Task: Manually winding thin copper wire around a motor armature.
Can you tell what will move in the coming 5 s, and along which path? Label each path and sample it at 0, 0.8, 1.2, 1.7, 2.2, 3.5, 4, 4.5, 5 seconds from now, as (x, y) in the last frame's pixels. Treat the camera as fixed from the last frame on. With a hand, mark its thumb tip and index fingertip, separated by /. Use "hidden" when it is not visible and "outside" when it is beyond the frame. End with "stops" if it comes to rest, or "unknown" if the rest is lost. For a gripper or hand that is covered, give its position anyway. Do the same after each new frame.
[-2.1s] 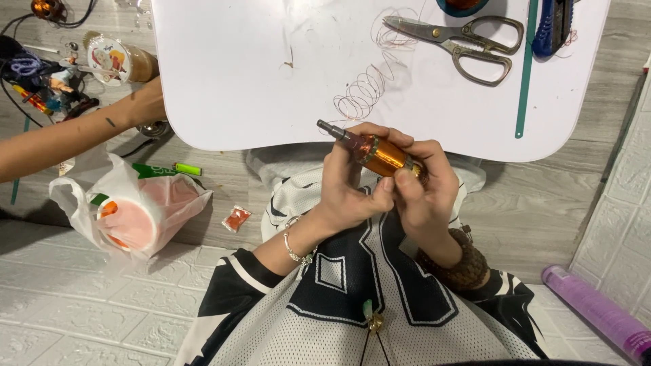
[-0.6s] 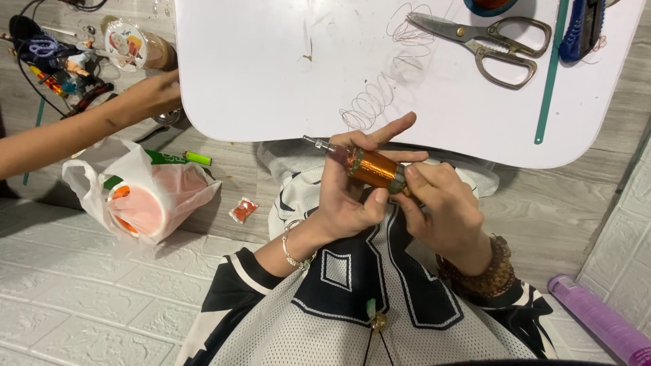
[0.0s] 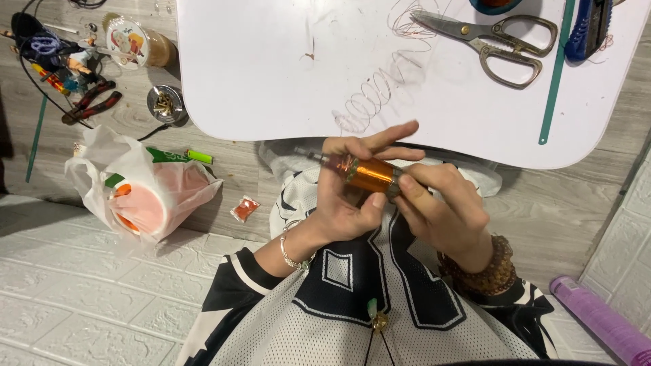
copper-wound motor armature: (372, 175) (372, 187) (370, 186) (364, 174) (358, 180) (354, 184) (350, 187) stops
loose curly thin copper wire: (372, 95) (373, 97) (370, 93) (367, 93) (368, 98) (356, 99) (355, 93) stops
left hand: (384, 195)/(369, 161) (384, 205)/(362, 174) (386, 207)/(363, 169) (379, 198)/(358, 158) (368, 204)/(349, 167) (364, 207)/(344, 171) (378, 205)/(340, 172) (372, 211)/(344, 172) (375, 212)/(343, 176)
right hand: (400, 188)/(403, 179) (403, 205)/(409, 178) (402, 204)/(412, 179) (394, 200)/(405, 175) (392, 199)/(400, 183) (395, 195)/(400, 183) (389, 193)/(382, 179) (387, 206)/(390, 183) (383, 204)/(391, 188)

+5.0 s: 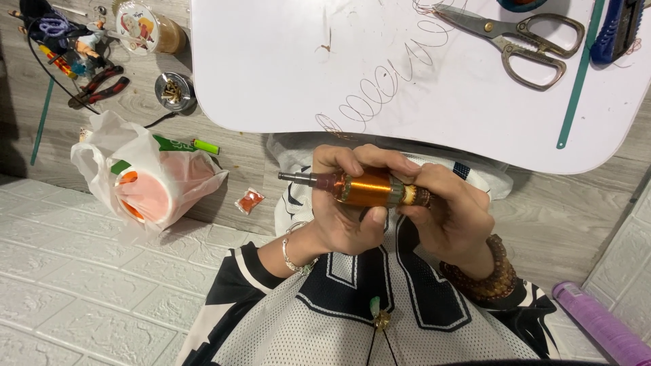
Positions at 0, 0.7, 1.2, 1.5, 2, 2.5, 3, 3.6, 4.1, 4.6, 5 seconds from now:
copper-wound motor armature: (366, 190) (365, 188) (364, 191) (363, 189) (363, 178) (377, 160) (396, 157) (428, 172) (445, 168) (446, 170) (447, 175)
loose curly thin copper wire: (374, 89) (373, 90) (368, 95) (368, 95) (373, 94) (377, 78) (406, 55) (466, 78) (464, 78) (456, 78) (457, 79)
left hand: (393, 212)/(361, 173) (391, 211)/(361, 169) (390, 215)/(358, 174) (385, 214)/(354, 171) (388, 198)/(361, 161) (405, 179)/(348, 105) (413, 179)/(401, 132) (433, 169)/(450, 162) (451, 168)/(468, 151) (448, 182)/(457, 153) (449, 188)/(455, 150)
right hand: (399, 203)/(407, 187) (397, 205)/(401, 183) (400, 206)/(402, 183) (399, 205)/(402, 185) (401, 197)/(401, 179) (392, 185)/(409, 174) (412, 197)/(429, 187) (454, 197)/(469, 153) (454, 181)/(473, 147) (458, 182)/(475, 151) (458, 186)/(477, 157)

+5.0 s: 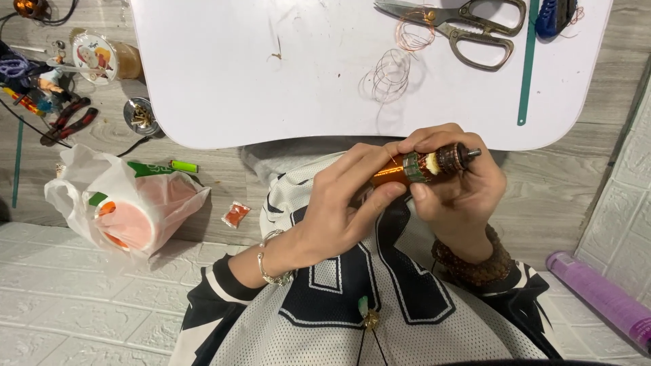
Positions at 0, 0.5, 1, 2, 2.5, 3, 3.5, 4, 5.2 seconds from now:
copper-wound motor armature: (397, 170) (398, 178) (396, 166) (402, 175) (394, 175) (396, 163) (398, 179) (391, 180) (410, 163)
loose curly thin copper wire: (391, 75) (394, 79) (402, 80) (407, 64) (390, 72) (395, 63) (439, 79) (451, 85) (399, 65)
left hand: (400, 183)/(401, 144) (402, 193)/(396, 153) (393, 167)/(411, 153) (388, 159)/(417, 166) (419, 205)/(421, 157) (390, 161)/(418, 149) (387, 159)/(420, 195) (377, 147)/(405, 205) (404, 166)/(412, 165)
right hand: (408, 179)/(423, 149) (402, 188)/(418, 161) (396, 174)/(409, 144) (419, 191)/(425, 183) (415, 208)/(423, 187) (412, 187)/(426, 169) (421, 175)/(420, 147) (419, 173)/(431, 170) (419, 179)/(419, 143)

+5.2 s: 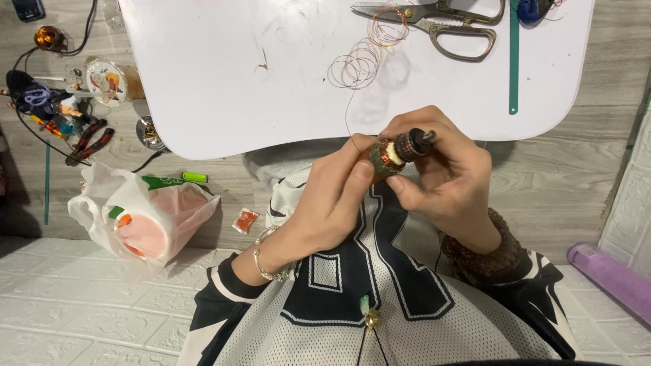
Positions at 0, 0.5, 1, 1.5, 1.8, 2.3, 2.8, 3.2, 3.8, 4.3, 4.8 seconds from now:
copper-wound motor armature: (380, 160) (383, 162) (388, 171) (383, 183) (384, 187) (387, 188) (388, 176) (380, 171) (388, 174) (392, 174) (397, 173)
loose curly thin copper wire: (357, 66) (352, 73) (365, 76) (369, 83) (368, 89) (377, 85) (389, 82) (389, 80) (394, 86) (399, 91) (402, 90)
left hand: (368, 162)/(385, 161) (373, 181)/(381, 140) (393, 190)/(382, 147) (379, 196)/(378, 170) (385, 202)/(382, 172) (384, 202)/(387, 169) (390, 196)/(384, 168) (390, 179)/(379, 162) (398, 180)/(393, 161) (403, 180)/(406, 164) (403, 172)/(394, 176)
right hand: (391, 175)/(390, 140) (394, 174)/(392, 140) (398, 175)/(399, 145) (405, 191)/(415, 133) (408, 195)/(418, 131) (408, 194)/(420, 129) (407, 185)/(408, 131) (396, 180)/(397, 126) (402, 181)/(412, 151) (409, 185)/(414, 153) (428, 190)/(445, 132)

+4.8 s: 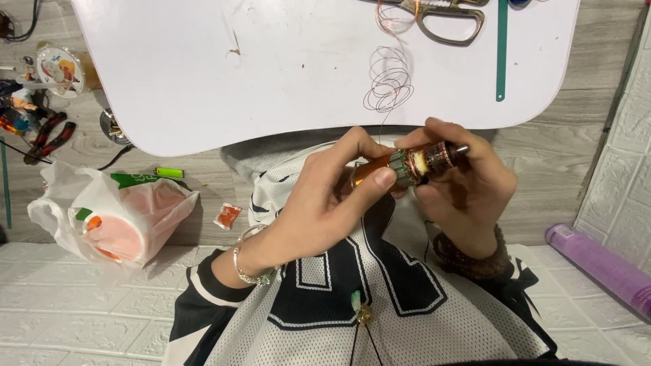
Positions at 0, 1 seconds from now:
right hand: (418, 188)/(434, 124) (406, 177)/(428, 137)

